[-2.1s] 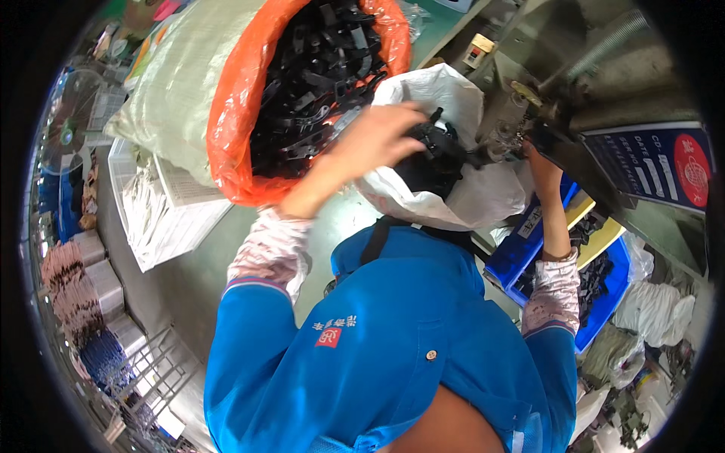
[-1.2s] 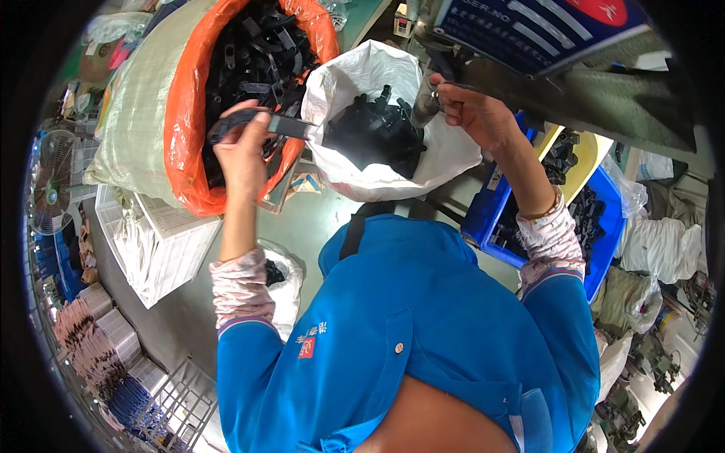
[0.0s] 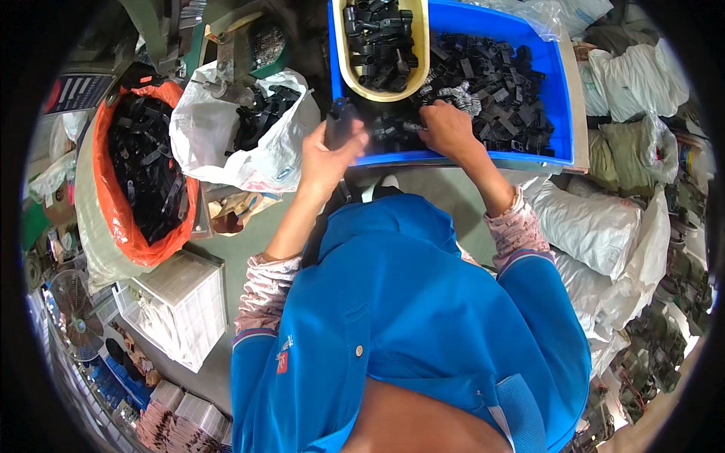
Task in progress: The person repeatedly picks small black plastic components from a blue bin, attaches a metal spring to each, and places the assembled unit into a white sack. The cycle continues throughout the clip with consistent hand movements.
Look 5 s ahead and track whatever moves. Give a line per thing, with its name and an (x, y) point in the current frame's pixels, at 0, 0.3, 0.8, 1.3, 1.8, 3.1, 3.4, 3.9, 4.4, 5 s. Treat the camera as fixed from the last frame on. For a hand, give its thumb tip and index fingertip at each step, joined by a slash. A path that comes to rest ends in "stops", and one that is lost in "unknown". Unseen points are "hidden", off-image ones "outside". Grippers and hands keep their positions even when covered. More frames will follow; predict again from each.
long curved black plastic handle: (339, 125) (367, 112) (364, 106) (367, 109) (365, 113) (370, 117) (363, 112) (370, 113) (372, 110) (361, 110)
left hand: (363, 138)/(357, 128) (390, 126)/(386, 106) (390, 120)/(389, 113) (391, 121)/(390, 116) (390, 122)/(388, 118) (396, 123)/(391, 115) (393, 121)/(388, 116) (399, 124)/(394, 116) (399, 123)/(394, 117) (391, 128)/(388, 119)
right hand: (421, 128)/(428, 123) (420, 120)/(415, 121) (425, 119)/(421, 107) (416, 118)/(411, 112) (405, 123)/(401, 121) (407, 126)/(404, 120) (404, 133)/(403, 128) (408, 125)/(407, 122) (418, 119)/(415, 112) (500, 129)/(505, 116)

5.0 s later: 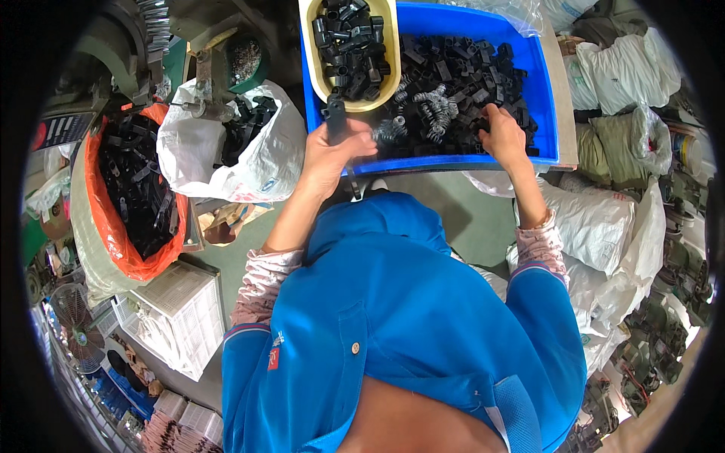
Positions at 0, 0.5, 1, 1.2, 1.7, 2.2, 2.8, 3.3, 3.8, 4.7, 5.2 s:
long curved black plastic handle: (335, 121) (330, 128) (279, 146) (276, 146) (278, 152) (282, 152) (282, 146) (302, 180) (313, 183) (311, 173) (291, 164)
small metal coil spring: (378, 135) (371, 134) (313, 141) (312, 142) (307, 143) (311, 144) (315, 143) (326, 124) (328, 148) hidden hidden
small black plastic slider block: hidden (397, 139) (331, 136) (327, 137) (323, 135) (324, 137) (328, 136) (338, 113) (335, 135) (325, 156) hidden
left hand: (366, 137)/(363, 128) (363, 139)/(361, 125) (306, 145)/(302, 136) (303, 145)/(298, 138) (303, 149)/(296, 142) (307, 151)/(300, 145) (302, 147)/(303, 138) (308, 170)/(311, 145) (322, 180)/(327, 152) (323, 168)/(313, 169) (296, 166)/(288, 174)
right hand: (483, 131)/(488, 116) (402, 136)/(394, 127) (342, 139)/(331, 126) (339, 133)/(331, 124) (333, 128)/(327, 122) (333, 129)/(325, 126) (335, 124)/(327, 125) (344, 95)/(338, 100) (335, 121)/(333, 117) (333, 150)/(326, 151) (323, 31)/(335, 13)

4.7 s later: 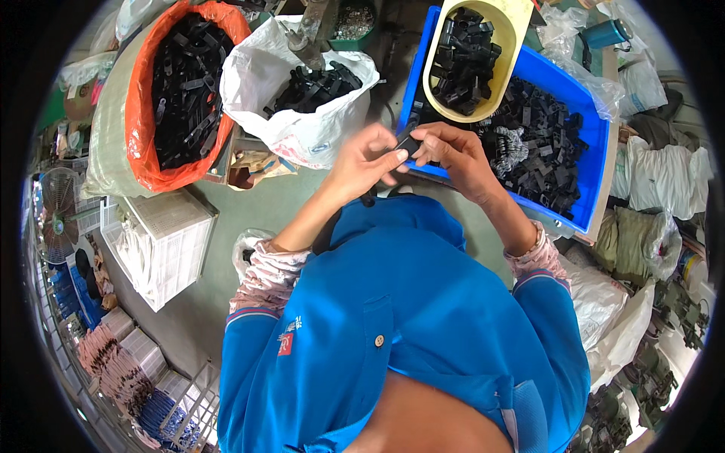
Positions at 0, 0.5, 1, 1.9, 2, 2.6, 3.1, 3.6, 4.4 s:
long curved black plastic handle: (392, 154) (374, 137) (346, 102) (291, 83) (290, 77) (279, 38) (286, 43) (288, 45) hidden
black plastic end bracket: hidden (451, 27) (424, 74) (319, 65) (314, 61) (296, 28) (304, 31) (306, 32) hidden
left hand: (405, 155)/(393, 151) (379, 141)/(366, 145) (351, 107)/(341, 112) (293, 97)/(279, 97) (291, 91)/(277, 92) (273, 53)/(277, 31) (271, 54)/(267, 48) (273, 55)/(274, 46) (281, 107)/(282, 89)
right hand: (426, 143)/(414, 140) (442, 33)/(459, 22) (436, 64)/(431, 63) (329, 62)/(327, 54) (322, 60)/(320, 52) (303, 35)/(302, 26) (317, 34)/(318, 29) (319, 35)/(321, 28) (311, 87)/(313, 95)

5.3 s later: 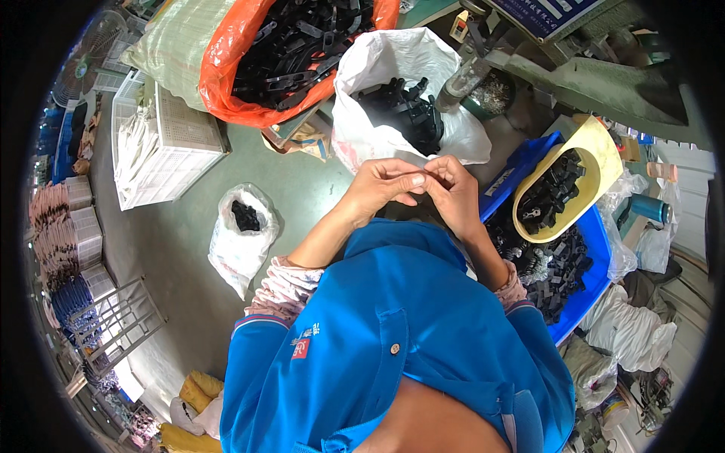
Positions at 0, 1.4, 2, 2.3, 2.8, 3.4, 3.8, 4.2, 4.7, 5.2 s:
left hand: (418, 178)/(421, 177) (420, 188)/(425, 176) (426, 210)/(429, 192) (428, 212)/(433, 190) (427, 210)/(425, 192) (421, 197)/(423, 170) (455, 193)/(463, 191) (462, 205)/(468, 197) (462, 203)/(465, 194) (458, 198)/(464, 194)
right hand: (418, 176)/(427, 171) (422, 181)/(439, 163) (428, 194)/(453, 175) (429, 197)/(455, 176) (429, 196)/(451, 171) (464, 177)/(443, 190) (471, 193)/(458, 219) (472, 196)/(457, 219) (461, 198)/(450, 219) (467, 194)/(454, 219)

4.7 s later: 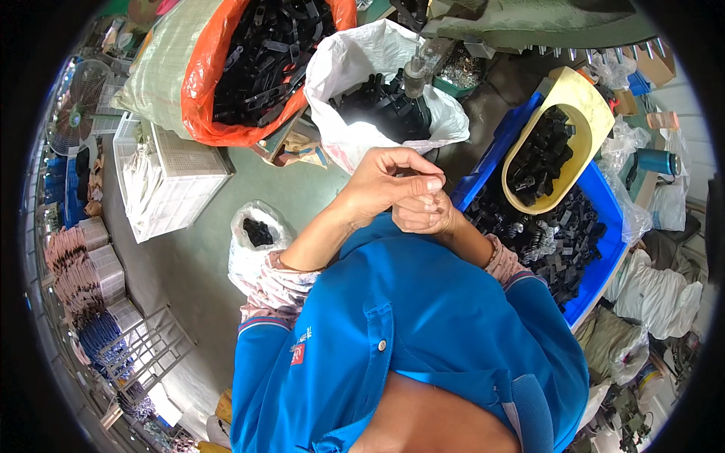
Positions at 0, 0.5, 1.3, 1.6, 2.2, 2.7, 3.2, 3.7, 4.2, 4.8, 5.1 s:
left hand: (434, 183)/(438, 174) (429, 179)/(436, 174) (430, 181)/(439, 174) (432, 180)/(439, 176) (433, 174)/(436, 177) (431, 176)/(429, 181) (428, 173)/(428, 181) (429, 182)/(432, 185) (422, 182)/(430, 181) (428, 190)/(432, 183) (433, 200)/(437, 190)
right hand: (435, 178)/(429, 202) (441, 173)/(433, 202) (440, 176)/(434, 205) (444, 176)/(436, 206) (441, 177)/(433, 208) (432, 178)/(429, 210) (432, 180)/(427, 213) (434, 180)/(428, 214) (433, 178)/(426, 215) (431, 180)/(429, 216) (441, 183)/(432, 220)

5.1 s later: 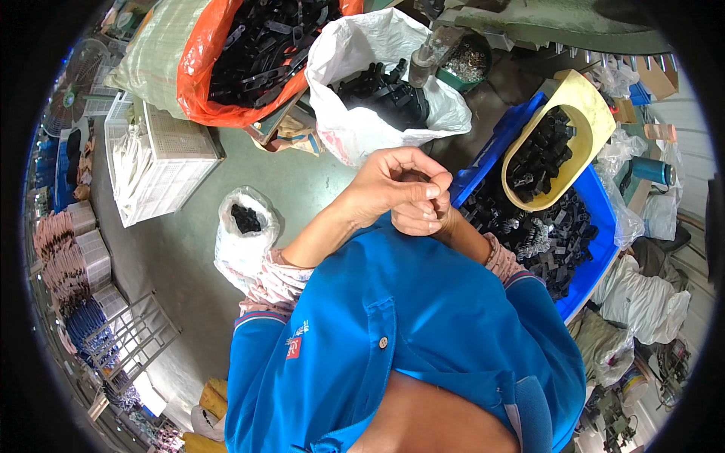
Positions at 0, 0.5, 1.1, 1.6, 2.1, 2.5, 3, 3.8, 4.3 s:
left hand: (436, 189)/(440, 179) (443, 187)/(441, 182) (439, 183)/(437, 180) (436, 178)/(434, 176) (431, 174)/(431, 174) (427, 171)/(429, 171) (426, 170)/(428, 170) (433, 181)/(438, 176) (442, 196)/(441, 180)
right hand: (444, 173)/(433, 211) (444, 180)/(432, 216) (439, 178)/(429, 215) (434, 170)/(426, 211) (432, 168)/(424, 210) (429, 166)/(422, 207) (428, 164)/(422, 205) (435, 169)/(423, 208) (446, 179)/(427, 211)

